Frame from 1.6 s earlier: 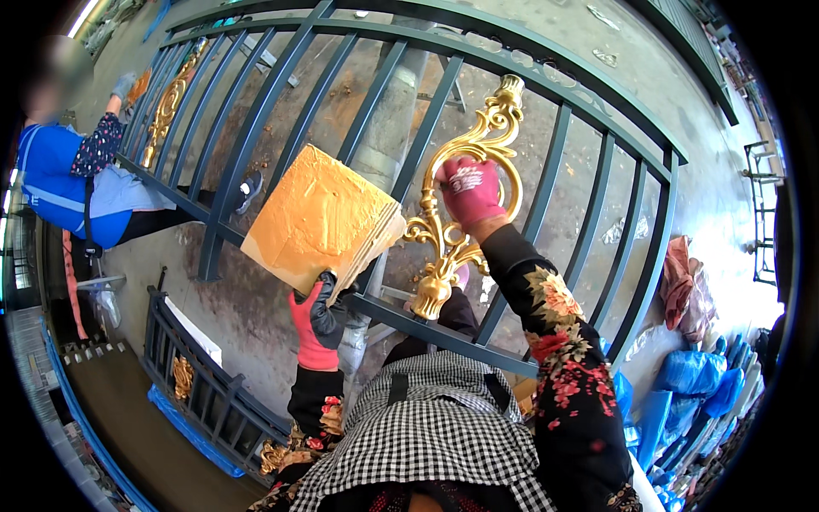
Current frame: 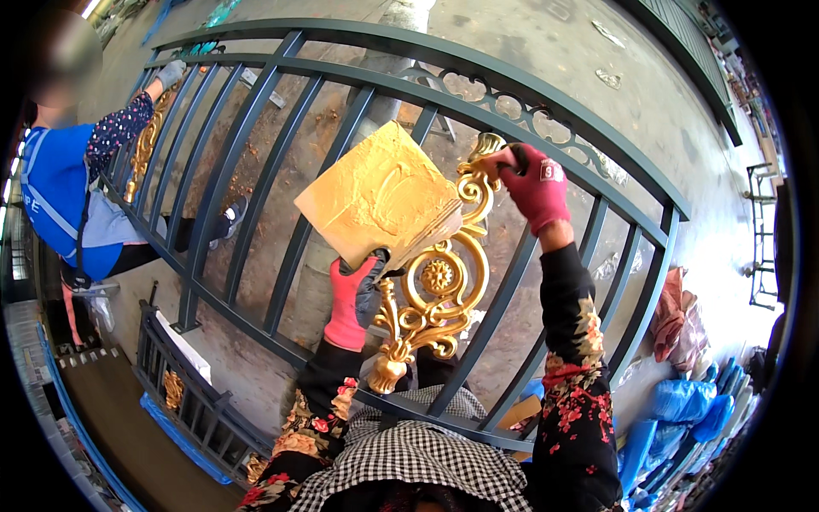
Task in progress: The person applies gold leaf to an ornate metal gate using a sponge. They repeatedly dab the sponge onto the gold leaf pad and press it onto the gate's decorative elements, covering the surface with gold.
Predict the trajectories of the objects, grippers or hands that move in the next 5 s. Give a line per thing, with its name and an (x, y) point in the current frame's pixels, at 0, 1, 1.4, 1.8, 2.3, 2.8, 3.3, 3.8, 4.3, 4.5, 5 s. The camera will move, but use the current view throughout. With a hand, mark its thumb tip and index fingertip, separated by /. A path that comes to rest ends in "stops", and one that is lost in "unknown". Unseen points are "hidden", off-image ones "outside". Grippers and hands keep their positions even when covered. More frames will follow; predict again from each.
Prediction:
square gold-coated pad: (379, 196) (335, 225) (327, 228) (323, 230) (315, 237) (320, 235) (311, 238) (323, 229) (330, 222) (335, 221) (341, 218)
small pinkish sponge: (496, 161) (462, 142) (460, 139) (458, 136) (456, 133) (463, 168) (489, 183) (510, 170) (509, 161) (512, 154) (502, 174)
left hand: (374, 256)/(374, 247) (346, 282)/(341, 273) (338, 283)/(333, 274) (332, 285)/(327, 273) (329, 289)/(326, 280) (328, 290)/(325, 280) (328, 293)/(322, 284) (328, 287)/(319, 274) (336, 281)/(331, 269) stops
right hand: (499, 166)/(507, 156) (466, 138)/(475, 132) (462, 145)/(472, 135) (462, 147)/(462, 140) (461, 152)/(469, 140) (461, 168)/(470, 165) (492, 186)/(503, 179) (508, 174)/(518, 169) (508, 164)/(517, 162) (511, 160)/(519, 160) (506, 170)/(501, 172)

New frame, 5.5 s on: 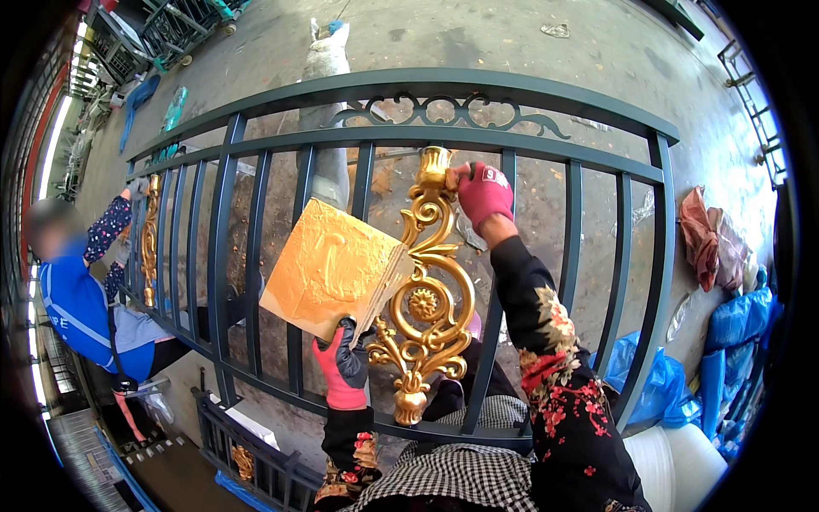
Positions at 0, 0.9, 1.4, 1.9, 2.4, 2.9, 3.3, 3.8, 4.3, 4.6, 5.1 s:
square gold-coated pad: (333, 270) (352, 244) (356, 239) (338, 248) (334, 250) (322, 263) (309, 291) (302, 308) (299, 308) (299, 309) (298, 297)
small pinkish sponge: (457, 177) (386, 200) (442, 190) (458, 181) (459, 159) (424, 142) (413, 145) (429, 149) (429, 147) (473, 172) (462, 186)
left hand: (346, 326)/(339, 315) (368, 304)/(359, 294) (366, 301)/(361, 285) (352, 305)/(345, 292) (350, 309)/(342, 298) (346, 322)/(341, 312) (334, 341)/(327, 331) (331, 352)/(324, 344) stops
right hand: (464, 164)/(468, 174) (401, 211)/(392, 197) (452, 195)/(456, 185) (465, 168)/(463, 174) (463, 156)/(471, 164) (421, 144)/(433, 142) (407, 146)/(425, 143) (427, 143)/(440, 137) (431, 146)/(440, 139) (472, 166)/(476, 164) (464, 194)/(468, 184)

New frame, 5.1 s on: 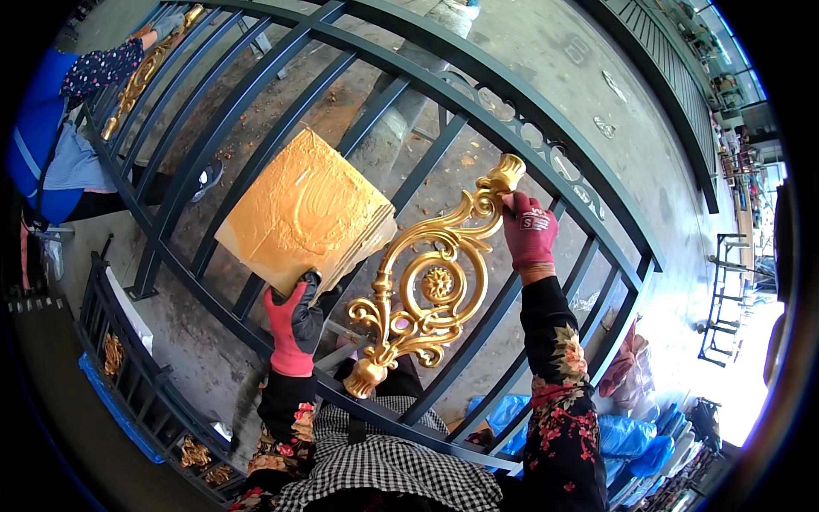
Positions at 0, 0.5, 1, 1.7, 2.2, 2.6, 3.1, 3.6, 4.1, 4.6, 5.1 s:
square gold-coated pad: (303, 212) (293, 227) (288, 227) (277, 236) (296, 223) (303, 228) (290, 239) (278, 240) (265, 245) (259, 250) (247, 257)
small pinkish sponge: (509, 201) (518, 205) (513, 212) (532, 186) (519, 179) (496, 151) (475, 159) (486, 184) (499, 198) (485, 210) (481, 185)
left hand: (311, 286)/(303, 272) (299, 297)/(296, 284) (293, 299)/(297, 290) (282, 299)/(283, 291) (306, 297)/(297, 284) (311, 295)/(298, 283) (299, 302)/(288, 289) (287, 303)/(274, 292) (273, 310)/(263, 297) (269, 315)/(260, 301) (256, 320)/(251, 307)
right hand: (506, 209)/(516, 203) (517, 218)/(517, 200) (516, 221)/(517, 208) (532, 190)/(536, 183) (523, 180)/(525, 176) (498, 146)/(509, 150) (484, 154)/(492, 146) (488, 183)/(494, 182) (490, 197)/(501, 198) (484, 210)/(496, 211) (480, 189)/(487, 192)

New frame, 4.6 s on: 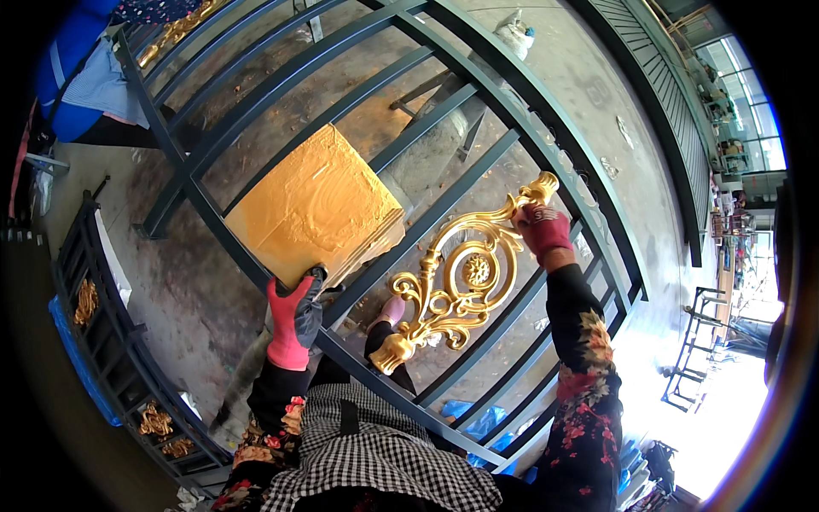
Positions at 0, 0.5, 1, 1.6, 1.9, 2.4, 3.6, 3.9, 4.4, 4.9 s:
square gold-coated pad: (314, 207) (297, 213) (296, 211) (303, 211) (297, 212) (312, 216) (326, 222) (323, 224) (321, 227) (313, 230)
small pinkish sponge: (520, 216) (521, 194) (502, 202) (510, 219) (529, 217) (513, 243) (504, 236) (504, 237) (474, 219) (492, 202)
left hand: (311, 276)/(300, 261) (293, 279)/(288, 265) (291, 277)/(287, 262) (294, 277)/(293, 264) (290, 281)/(288, 268) (300, 283)/(302, 272) (318, 295)/(309, 282) (317, 295)/(307, 281) (316, 297)/(316, 288) (310, 296)/(301, 281)
right hand: (519, 216)/(527, 219) (520, 197)/(524, 201) (498, 201)/(505, 201) (515, 228)/(513, 214) (526, 226)/(530, 217) (514, 250)/(522, 240) (500, 239)/(507, 235) (497, 238)/(505, 234) (475, 222)/(479, 217) (492, 197)/(500, 200)

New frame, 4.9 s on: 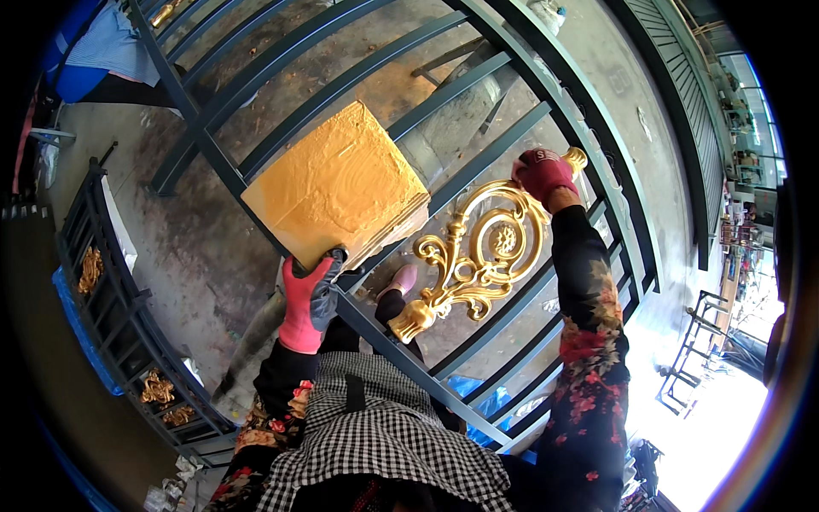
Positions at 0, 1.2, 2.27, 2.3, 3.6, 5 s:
square gold-coated pad: (335, 187) (318, 194) (284, 209) (280, 210) (252, 264) (306, 309)
small pinkish sponge: (518, 172) (482, 220) (455, 230) (458, 241) (455, 293) (461, 300)
left hand: (329, 256)/(319, 240) (318, 266)/(315, 254) (282, 279)/(281, 266) (280, 280)/(280, 266) (251, 328)/(258, 308) (294, 367)/(298, 347)
right hand: (519, 166)/(526, 171) (483, 206)/(494, 223) (453, 226)/(465, 229) (456, 232)/(469, 234) (459, 291)/(466, 289) (454, 307)/(470, 300)

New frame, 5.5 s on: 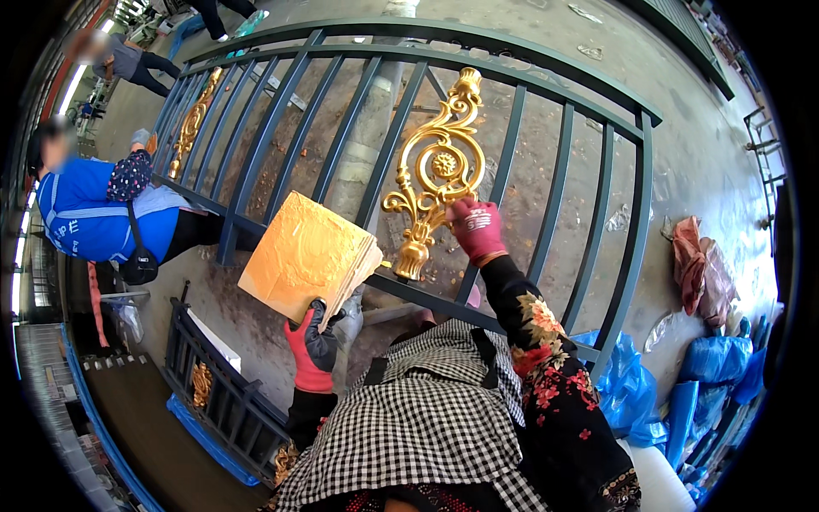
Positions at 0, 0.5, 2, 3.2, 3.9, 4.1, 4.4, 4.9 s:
square gold-coated pad: (306, 260) (315, 247) (337, 234) (340, 234) (319, 264) (317, 267) (317, 262) (356, 235)
small pinkish sponge: (454, 212) (458, 192) (460, 97) (437, 140) (454, 148) (452, 140) (444, 143) (374, 199)
left hand: (313, 305)/(315, 293) (321, 294)/(321, 283) (357, 279)/(351, 271) (354, 284)/(353, 279) (337, 309)/(335, 301) (335, 312)/(333, 305) (340, 302)/(336, 293) (371, 284)/(367, 272)
right hand: (451, 220)/(452, 208) (455, 196)/(459, 193) (463, 99)/(464, 100) (439, 142)/(444, 138) (441, 138)/(450, 136) (445, 139)/(455, 137) (440, 143)/(449, 141) (383, 210)/(381, 194)

